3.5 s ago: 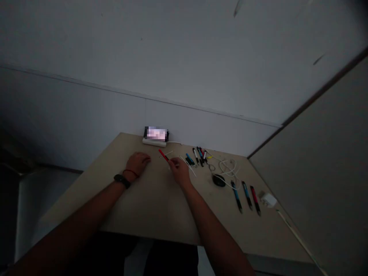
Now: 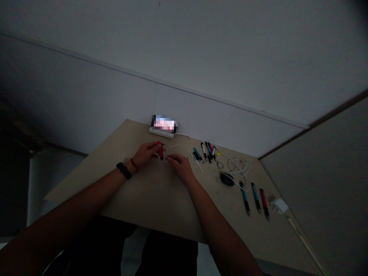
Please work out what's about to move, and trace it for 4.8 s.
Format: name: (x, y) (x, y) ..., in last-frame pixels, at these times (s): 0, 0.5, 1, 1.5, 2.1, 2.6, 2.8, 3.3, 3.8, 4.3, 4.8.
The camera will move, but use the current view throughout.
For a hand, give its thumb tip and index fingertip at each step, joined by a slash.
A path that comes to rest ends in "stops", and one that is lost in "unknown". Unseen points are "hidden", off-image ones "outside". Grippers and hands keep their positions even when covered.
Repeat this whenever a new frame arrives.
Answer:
red pen barrel: (160, 150) (157, 152) (160, 152) (162, 153) (163, 153) (164, 156) (164, 156) (165, 155) (163, 153) (165, 152) (171, 153)
left hand: (162, 145)/(165, 145) (162, 146)/(162, 147) (165, 150)/(165, 150) (167, 153)/(166, 152) (167, 154)/(167, 153) (168, 159)/(170, 157) (168, 158)/(170, 156) (167, 158)/(170, 157) (167, 153)/(167, 147) (163, 146)/(159, 146) (169, 154)/(168, 155)
right hand: (169, 158)/(168, 158) (185, 150)/(184, 154) (176, 163)/(176, 161) (175, 164)/(174, 164) (173, 165)/(172, 164) (176, 161)/(175, 162) (174, 162)/(171, 161) (172, 156)/(172, 158) (171, 160)/(170, 160) (170, 160)/(169, 159) (178, 151)/(176, 152)

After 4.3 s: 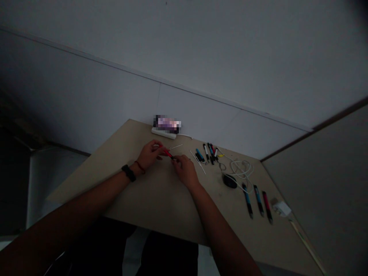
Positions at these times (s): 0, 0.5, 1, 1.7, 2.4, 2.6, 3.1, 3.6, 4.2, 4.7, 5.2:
red pen barrel: (167, 153) (174, 154) (175, 158) (177, 156) (172, 151) (168, 155) (166, 157) (164, 155) (163, 157) (162, 156) (161, 156)
left hand: (166, 147)/(161, 147) (172, 156)/(170, 156) (173, 166)/(173, 164) (173, 164)/(174, 162) (168, 149)/(170, 146) (169, 150)/(170, 148) (169, 153)/(170, 152) (167, 148)/(168, 150) (168, 149)/(168, 150) (167, 148)/(166, 150) (166, 148)/(165, 150)
right hand: (173, 161)/(171, 160) (181, 152)/(179, 153) (181, 153)/(179, 153) (185, 151)/(183, 153) (176, 155)/(173, 160) (166, 162)/(166, 168) (163, 166)/(163, 169) (188, 150)/(174, 159) (199, 150)/(181, 150) (203, 146)/(190, 155) (215, 145)/(205, 153)

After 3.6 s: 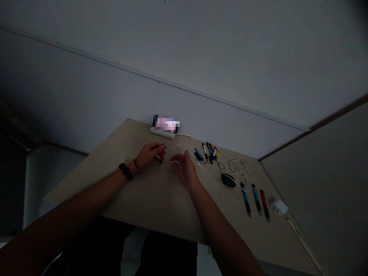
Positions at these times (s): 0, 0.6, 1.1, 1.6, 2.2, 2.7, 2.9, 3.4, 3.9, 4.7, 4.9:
red pen barrel: (162, 154) (162, 156) (160, 155) (159, 155) (157, 153) (156, 155) (153, 158) (147, 154) (152, 159) (155, 148) (163, 147)
left hand: (166, 147)/(166, 149) (166, 148)/(167, 150) (165, 147)/(165, 149) (165, 147)/(164, 149) (162, 146)/(161, 147) (159, 152)/(160, 152) (155, 155)/(157, 155) (150, 154)/(154, 153) (153, 160)/(160, 157) (160, 147)/(160, 149) (169, 147)/(166, 150)
right hand: (187, 149)/(172, 158) (198, 149)/(179, 149) (201, 145)/(189, 154) (213, 144)/(203, 152) (196, 151)/(194, 156) (197, 158)/(194, 160) (201, 162)/(196, 164) (196, 170)/(193, 172) (194, 169)/(193, 170) (198, 164)/(197, 163) (197, 164)/(197, 163)

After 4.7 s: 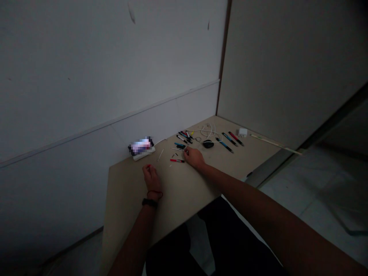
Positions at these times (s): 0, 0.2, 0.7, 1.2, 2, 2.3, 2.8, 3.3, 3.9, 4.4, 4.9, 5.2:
red pen barrel: (149, 169) (153, 164) (162, 166) stops
white pen refill: hidden hidden hidden (182, 149) (173, 144) (168, 155) (165, 156) (166, 154) stops
left hand: (152, 165)/(153, 167) (157, 160)/(158, 163) (166, 163)/(166, 169) (167, 163)/(167, 169) (163, 161)/(166, 164) (164, 161)/(168, 164) stops
right hand: (185, 153)/(185, 152) (184, 153)/(184, 152) (185, 151)/(186, 151) (184, 151)/(186, 152) (170, 141)/(172, 146) (165, 152)/(167, 156) (164, 158)/(164, 158) (164, 158)/(167, 158) stops

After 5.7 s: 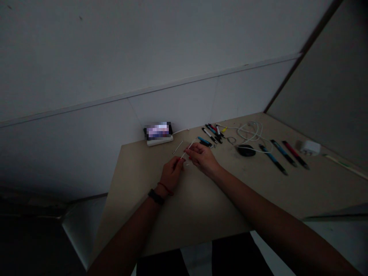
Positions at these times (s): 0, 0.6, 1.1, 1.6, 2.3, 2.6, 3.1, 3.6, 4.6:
red pen barrel: (179, 161) (179, 161) (176, 161) (173, 160) (172, 160) (172, 160) (172, 160) (172, 160) (178, 163)
white pen refill: (187, 150) (184, 154) (181, 154) (177, 152) (175, 152) (174, 152) (173, 151) (175, 152) (184, 156)
left hand: (183, 160)/(185, 164) (183, 160)/(185, 163) (181, 158)/(184, 161) (177, 157)/(180, 157) (175, 156)/(179, 157) (175, 155)/(178, 157) (174, 155)/(178, 155) (176, 156)/(179, 156) (183, 160)/(185, 163)
right hand: (185, 151)/(188, 152) (184, 153)/(182, 151) (186, 149)/(184, 147) (193, 143)/(193, 148) (187, 164)/(186, 161) (189, 164)/(188, 165) (209, 132)/(210, 137) (199, 152)/(199, 150) (190, 147)/(191, 146)

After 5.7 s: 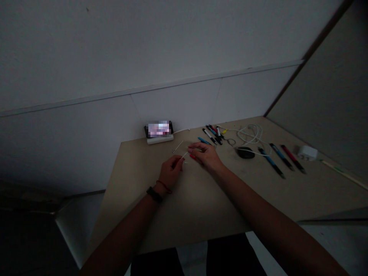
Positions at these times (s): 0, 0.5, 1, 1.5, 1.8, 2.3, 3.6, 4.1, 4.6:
right hand: (187, 151)/(188, 149) (190, 148)/(191, 147) (185, 153)/(186, 148) (202, 137)/(199, 144) (213, 147)/(214, 147) (212, 149)/(212, 149) (190, 149)/(190, 150) (213, 135)/(215, 137) (207, 142)/(207, 144)

